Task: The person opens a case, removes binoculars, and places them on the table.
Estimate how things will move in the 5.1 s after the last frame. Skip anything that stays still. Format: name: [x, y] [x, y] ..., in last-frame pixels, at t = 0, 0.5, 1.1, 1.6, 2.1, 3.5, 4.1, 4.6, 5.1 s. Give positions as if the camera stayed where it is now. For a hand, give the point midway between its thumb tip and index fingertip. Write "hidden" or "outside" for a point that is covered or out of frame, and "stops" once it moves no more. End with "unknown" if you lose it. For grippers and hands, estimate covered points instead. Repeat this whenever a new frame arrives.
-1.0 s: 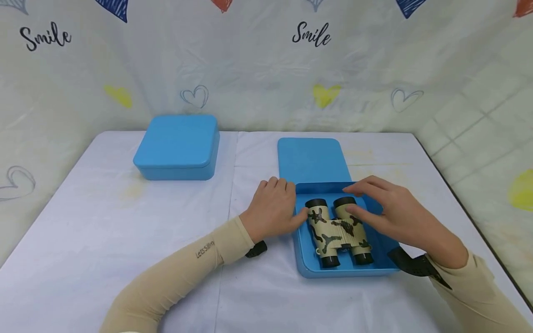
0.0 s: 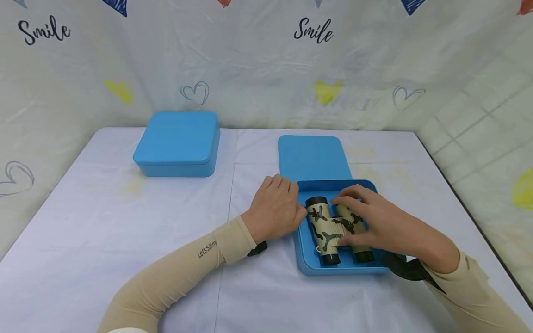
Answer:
right hand: [341, 223] [338, 232] [338, 233] [344, 238] [344, 238] [341, 240] [341, 239] [345, 234] [348, 233]

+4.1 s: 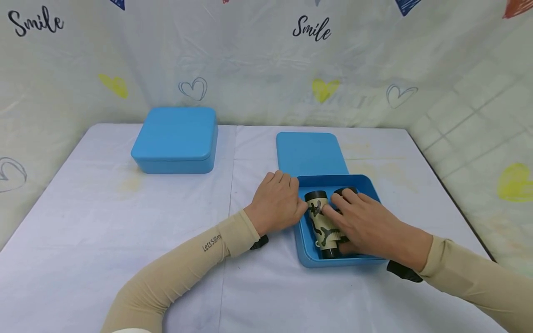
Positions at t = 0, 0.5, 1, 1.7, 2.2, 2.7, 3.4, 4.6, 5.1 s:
camouflage binoculars: [336, 224] [341, 220] [344, 216] [353, 205] [361, 196] [370, 191] [382, 185] [405, 181] [413, 183]
right hand: [341, 232] [345, 228] [348, 226] [357, 214] [366, 207] [374, 201] [389, 196] [411, 193] [418, 195]

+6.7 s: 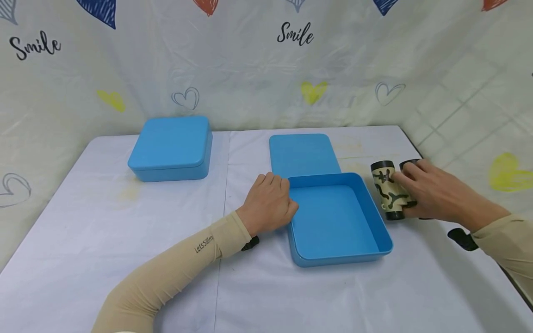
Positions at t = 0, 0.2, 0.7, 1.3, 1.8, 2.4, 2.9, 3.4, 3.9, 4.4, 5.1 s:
camouflage binoculars: [403, 189] [402, 191] [401, 194] [398, 195] [399, 195] [391, 197] stops
left hand: [288, 199] [288, 199] [289, 200] [288, 200] [288, 200] [289, 198] [287, 194] [273, 185] [257, 171] [236, 163] [202, 150]
right hand: [407, 197] [405, 199] [405, 202] [401, 202] [405, 204] [410, 199] [407, 182] [393, 166] [370, 153] [348, 142] [320, 130]

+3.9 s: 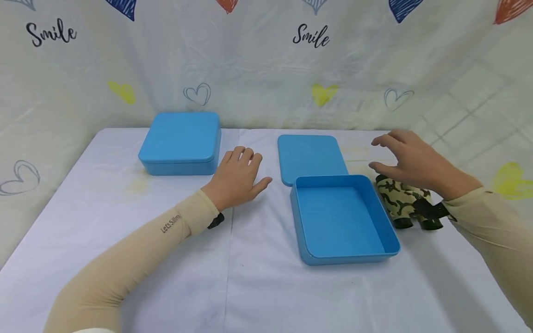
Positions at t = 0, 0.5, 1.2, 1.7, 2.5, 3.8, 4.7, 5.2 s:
blue lidded case: [181, 143] [181, 143] [181, 143] [181, 143] [181, 143] [180, 142] [179, 145] [176, 154]
left hand: [270, 170] [249, 161] [215, 146] [197, 141] [170, 143] [161, 144] unknown
right hand: [381, 157] [360, 145] [332, 132] [307, 125] [261, 124] [216, 138] [212, 146] [210, 156]

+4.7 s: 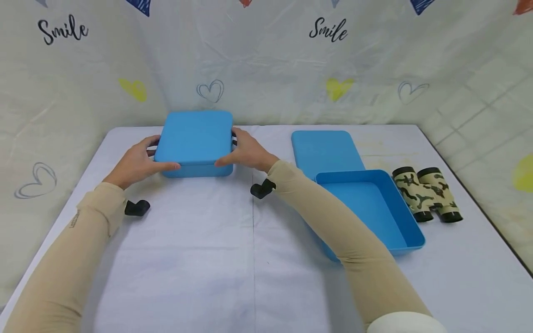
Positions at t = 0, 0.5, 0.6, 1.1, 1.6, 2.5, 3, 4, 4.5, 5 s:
blue lidded case: [194, 143] [191, 154] [190, 156] [189, 167] [183, 180] [180, 204] [179, 213] stops
right hand: [228, 144] [227, 155] [226, 157] [226, 168] [225, 182] [226, 211] [227, 221] [234, 208] stops

